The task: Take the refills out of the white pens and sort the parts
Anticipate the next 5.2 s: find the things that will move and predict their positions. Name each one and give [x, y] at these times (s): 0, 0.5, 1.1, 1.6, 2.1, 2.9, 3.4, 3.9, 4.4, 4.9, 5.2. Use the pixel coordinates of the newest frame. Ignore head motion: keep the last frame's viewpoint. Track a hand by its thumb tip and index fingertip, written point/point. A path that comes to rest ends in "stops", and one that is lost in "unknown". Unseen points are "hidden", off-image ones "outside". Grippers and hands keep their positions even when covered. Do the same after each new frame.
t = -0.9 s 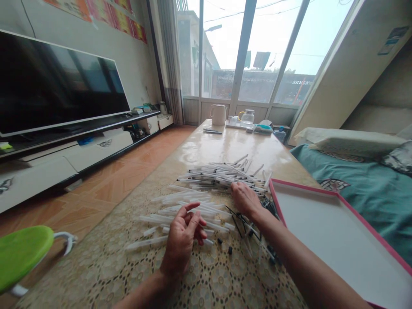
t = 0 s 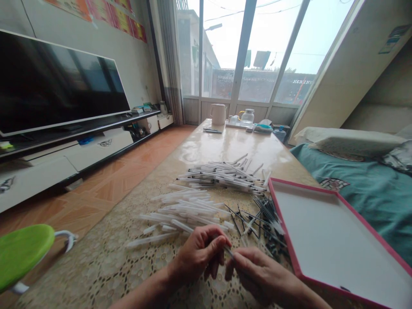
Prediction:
white pen: [227, 249] [226, 241] [228, 245] [226, 239] [228, 245] [239, 228] [224, 235] [221, 225] stops
left hand: [226, 237]/[229, 247] [223, 227]/[227, 237] [225, 231]/[229, 242] [222, 224]/[226, 234] [227, 230]/[230, 241] [204, 207]/[196, 187] [230, 237]/[233, 236] [215, 219]/[217, 221] stops
right hand: [233, 251]/[230, 278] [236, 252]/[238, 262] [234, 253]/[238, 268] [237, 248]/[238, 258] [233, 252]/[238, 266] [247, 239]/[242, 243] [236, 247]/[231, 249] [245, 237]/[245, 254] [246, 236]/[244, 249] [245, 237]/[242, 240] [245, 237]/[243, 239]

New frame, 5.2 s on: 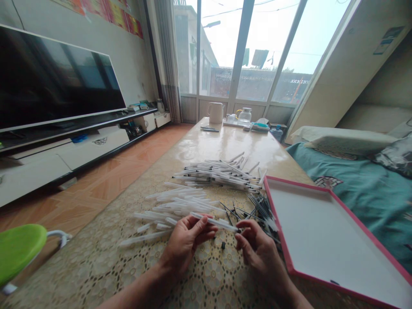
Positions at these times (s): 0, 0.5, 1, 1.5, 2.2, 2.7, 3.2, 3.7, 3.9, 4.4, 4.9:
white pen: [215, 222] [215, 222] [215, 222] [214, 221] [188, 230] [190, 232] [190, 232] hidden hidden hidden hidden
white pen: hidden hidden hidden hidden hidden hidden hidden [221, 230] [227, 258] [222, 245] [225, 246]
left hand: [210, 219]/[212, 219] [210, 218]/[212, 218] [210, 218]/[211, 218] [209, 217]/[211, 217] [179, 198]/[170, 188] [181, 200]/[174, 191] [186, 201]/[183, 196] [211, 222]/[213, 221] [226, 249]/[227, 255] [222, 236]/[217, 251] [224, 239]/[222, 256]
right hand: [239, 234]/[237, 236] [241, 233]/[238, 244] [238, 233]/[236, 236] [237, 233]/[241, 235] [271, 217]/[272, 213] [227, 194]/[221, 194] [219, 186]/[216, 188] [236, 242]/[235, 247] [231, 254]/[230, 274] [229, 255]/[231, 261] [231, 253]/[234, 265]

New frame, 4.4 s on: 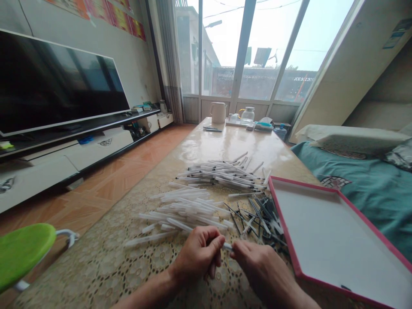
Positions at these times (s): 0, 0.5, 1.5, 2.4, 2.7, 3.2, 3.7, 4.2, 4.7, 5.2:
white pen: [227, 246] [230, 248] [236, 227] [220, 225] stops
left hand: [227, 237]/[222, 253] [229, 241]/[227, 258] [203, 210]/[200, 194] [216, 221]/[219, 223] stops
right hand: [234, 256]/[236, 263] [236, 254]/[239, 267] [246, 237]/[240, 235] [248, 233]/[246, 248] [245, 238]/[246, 248] [246, 237]/[245, 242] [248, 236]/[247, 251] [247, 236]/[246, 245] [246, 237]/[244, 240] [248, 235]/[245, 246]

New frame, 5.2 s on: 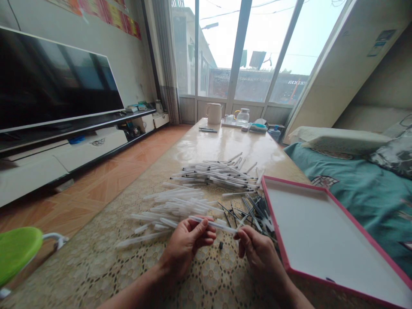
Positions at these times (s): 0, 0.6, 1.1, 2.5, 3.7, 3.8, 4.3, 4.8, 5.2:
white pen: [213, 224] [209, 220] [188, 232] hidden hidden hidden hidden hidden hidden
white pen: hidden hidden hidden [231, 184] [219, 240] [219, 242] [223, 244] [236, 226] [226, 230]
thin pen refill: hidden [233, 228] [247, 213] hidden hidden hidden hidden hidden hidden
left hand: [209, 221]/[212, 223] [206, 217]/[208, 218] [190, 206]/[192, 204] [199, 212]/[198, 208] [217, 229]/[214, 239] [218, 232]/[215, 241] [221, 233]/[217, 243] [205, 212]/[203, 197] [222, 235]/[223, 227]
right hand: [240, 233]/[237, 244] [238, 232]/[240, 234] [262, 219]/[263, 225] [239, 190]/[235, 190] [228, 250]/[228, 257] [226, 249]/[229, 261] [230, 252]/[234, 261] [241, 233]/[239, 236] [233, 239]/[232, 246]

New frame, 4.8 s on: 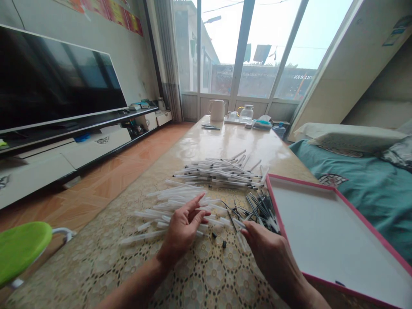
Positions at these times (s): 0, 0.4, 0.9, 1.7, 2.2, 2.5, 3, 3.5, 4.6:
white pen: [240, 225] [230, 229] [221, 223] stops
left hand: [209, 211]/[206, 195] [226, 235]/[227, 226] [213, 220]/[214, 221] [210, 216]/[208, 218] stops
right hand: [246, 233]/[243, 236] [237, 238]/[236, 246] [248, 229]/[245, 248] [241, 240]/[242, 249] [240, 233]/[241, 249] [241, 235]/[241, 246] [244, 230]/[242, 249] [243, 232]/[243, 245] [241, 234]/[239, 238]

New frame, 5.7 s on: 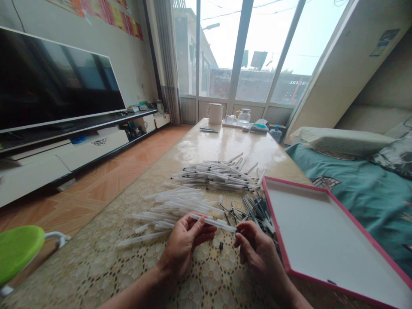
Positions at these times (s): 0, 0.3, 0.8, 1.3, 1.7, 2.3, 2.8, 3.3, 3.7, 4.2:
white pen: [214, 223] [214, 222] [203, 214] [187, 230] [187, 230] [187, 230] hidden hidden hidden hidden
white pen: hidden hidden hidden hidden hidden hidden [236, 220] [223, 244] [219, 250] [248, 231]
thin pen refill: hidden hidden [235, 223] [257, 210] hidden hidden hidden hidden hidden hidden
left hand: [207, 218]/[206, 221] [206, 218]/[205, 220] [198, 211]/[196, 213] [177, 201]/[168, 193] [182, 203]/[176, 195] [182, 203]/[179, 196] [220, 240]/[218, 234] [220, 243]/[219, 247] [220, 242]/[214, 259] [206, 219]/[202, 241]
right hand: [237, 234]/[236, 237] [239, 232]/[237, 236] [246, 227]/[248, 234] [270, 217]/[273, 212] [242, 218]/[239, 219] [233, 190]/[229, 194] [231, 222]/[231, 226] [236, 247]/[232, 244] [223, 250]/[225, 277] [248, 241]/[252, 249]

